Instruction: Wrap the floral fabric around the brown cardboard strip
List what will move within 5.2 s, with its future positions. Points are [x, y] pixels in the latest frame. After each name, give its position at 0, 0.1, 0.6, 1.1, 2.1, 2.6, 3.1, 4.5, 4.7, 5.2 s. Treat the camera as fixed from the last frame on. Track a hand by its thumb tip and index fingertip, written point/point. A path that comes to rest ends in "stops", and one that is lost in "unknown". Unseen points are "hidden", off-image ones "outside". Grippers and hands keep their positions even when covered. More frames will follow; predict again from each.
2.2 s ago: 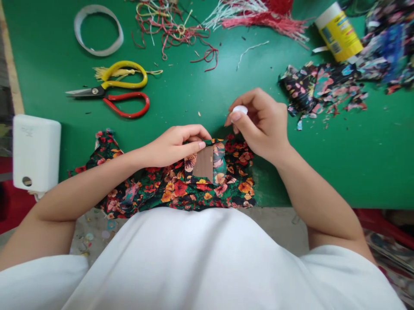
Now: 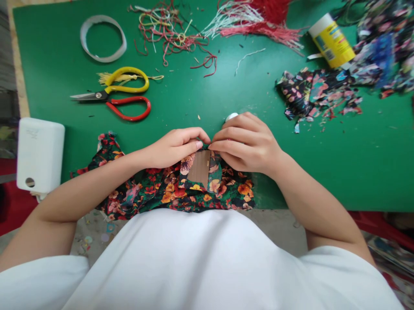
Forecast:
left hand: [207, 143]/[209, 147] [208, 143]/[210, 147] [203, 144]/[203, 151] [206, 144]/[206, 150] [206, 144]/[208, 149] [206, 144]/[207, 149] [207, 151]/[207, 152] [204, 155]/[206, 153] stops
right hand: [215, 147]/[209, 147] [214, 148]/[208, 148] [209, 148]/[208, 146] [214, 149]/[210, 148] [212, 150]/[211, 154] [212, 155]/[210, 157] [210, 165]/[209, 162] [210, 153]/[209, 149] [210, 151]/[209, 148] [209, 151]/[206, 145]

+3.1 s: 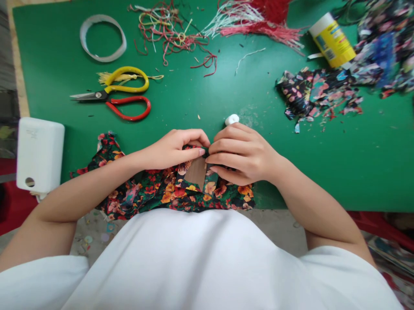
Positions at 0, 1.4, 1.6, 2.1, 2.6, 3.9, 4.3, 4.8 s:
right hand: [210, 165]/[209, 162] [210, 152]/[209, 149] [210, 151]/[209, 148] [209, 151]/[206, 144] [209, 151]/[205, 143] [209, 151]/[208, 147] [206, 155]/[210, 149] [209, 154]/[211, 150]

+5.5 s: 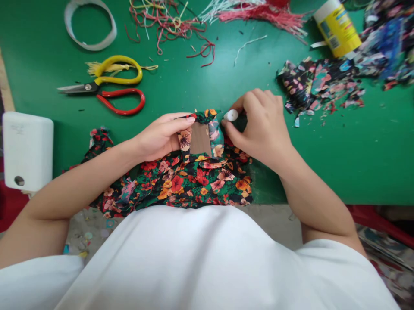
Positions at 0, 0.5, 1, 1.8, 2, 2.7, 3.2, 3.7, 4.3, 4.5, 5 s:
cardboard strip wrapped in floral fabric: [201, 138] [198, 148] [198, 150] [197, 151] [197, 151] [196, 151] [197, 150] [196, 150] [197, 147] [197, 148] [196, 144]
small white glue stick piece: [232, 115] [214, 132] [210, 130] [207, 128] [204, 134] [201, 171] [204, 127] [199, 162] [218, 138] [225, 129] [250, 88]
left hand: [201, 115]/[200, 128] [202, 130]/[201, 141] [203, 131]/[200, 144] [202, 130]/[198, 143] [200, 130]/[198, 144] [205, 132]/[203, 140] [202, 129]/[200, 142] [204, 129]/[203, 139] [198, 127]/[203, 136] [199, 128]/[201, 136] [202, 121]/[200, 121]
right hand: [224, 117]/[230, 114] [209, 143]/[203, 125] [208, 140]/[198, 124] [208, 137]/[206, 135] [208, 143]/[204, 141] [208, 179]/[205, 179] [206, 136]/[202, 133] [205, 170]/[204, 172] unknown

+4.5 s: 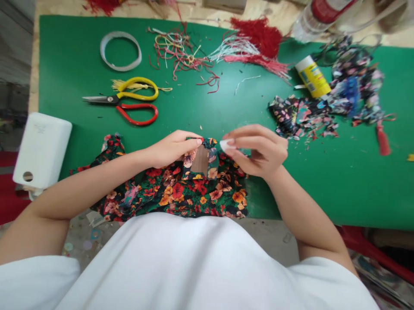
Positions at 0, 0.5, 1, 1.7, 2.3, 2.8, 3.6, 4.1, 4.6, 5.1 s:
cardboard strip wrapped in floral fabric: [201, 159] [199, 156] [198, 155] [195, 157] [197, 161] [201, 132] [199, 142] [200, 143] [203, 133] [206, 118]
small white glue stick piece: [226, 146] [247, 115] [242, 119] stops
left hand: [204, 142]/[204, 150] [207, 137]/[205, 137] [210, 128]/[199, 138] [218, 140]/[205, 150] [217, 144]/[202, 157] [226, 117]/[206, 131] [215, 132]/[203, 142] [216, 137]/[203, 142] [210, 113]/[210, 131] [200, 91]/[213, 113]
right hand: [226, 149]/[224, 148] [239, 119]/[253, 112] [230, 132]/[237, 118] [216, 151]/[215, 151] [209, 155]/[220, 161] [212, 130]/[222, 136] [215, 133]/[226, 148] [210, 140]/[224, 148] [220, 125]/[234, 142] [220, 122]/[220, 142]

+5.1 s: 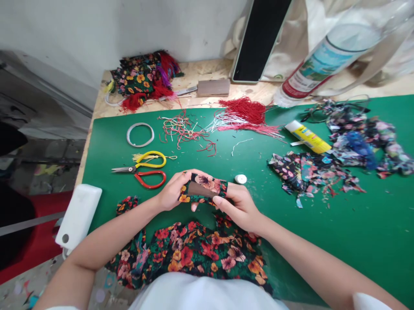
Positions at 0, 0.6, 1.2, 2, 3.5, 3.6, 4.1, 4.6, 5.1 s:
cardboard strip wrapped in floral fabric: [202, 189] [206, 186] [206, 183] [215, 182] [213, 182] [213, 182] [214, 186] [214, 187] [215, 191]
left hand: [194, 171]/[210, 180] [211, 203]/[212, 206] [205, 192]/[203, 201] [207, 189]/[202, 199] [209, 201]/[213, 196] [210, 202]/[212, 197] [212, 206]/[209, 200] [197, 186]/[200, 200] [206, 190]/[198, 199]

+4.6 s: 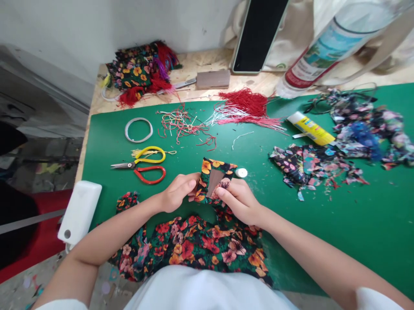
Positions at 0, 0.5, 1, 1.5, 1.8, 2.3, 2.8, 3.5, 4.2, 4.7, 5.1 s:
cardboard strip wrapped in floral fabric: [214, 181] [216, 185] [215, 192] [212, 196] [213, 196] [212, 198] [214, 205] [212, 206] [212, 204] [211, 204] [209, 202]
left hand: [196, 180]/[200, 195] [206, 184]/[198, 194] [201, 186]/[193, 201] [207, 189]/[193, 200] [203, 184]/[194, 199] [207, 188]/[194, 199] [208, 188]/[194, 201] [207, 187]/[189, 205] [203, 185]/[192, 201] [210, 196]/[194, 205] [210, 194]/[193, 202]
right hand: [216, 187]/[222, 204] [212, 196]/[218, 209] [218, 195]/[223, 210] [212, 202]/[211, 213] [215, 201]/[216, 214] [213, 202]/[216, 216] [215, 202]/[214, 218] [211, 204]/[215, 217] [212, 202]/[214, 217] [213, 201]/[214, 216] [211, 201]/[211, 215]

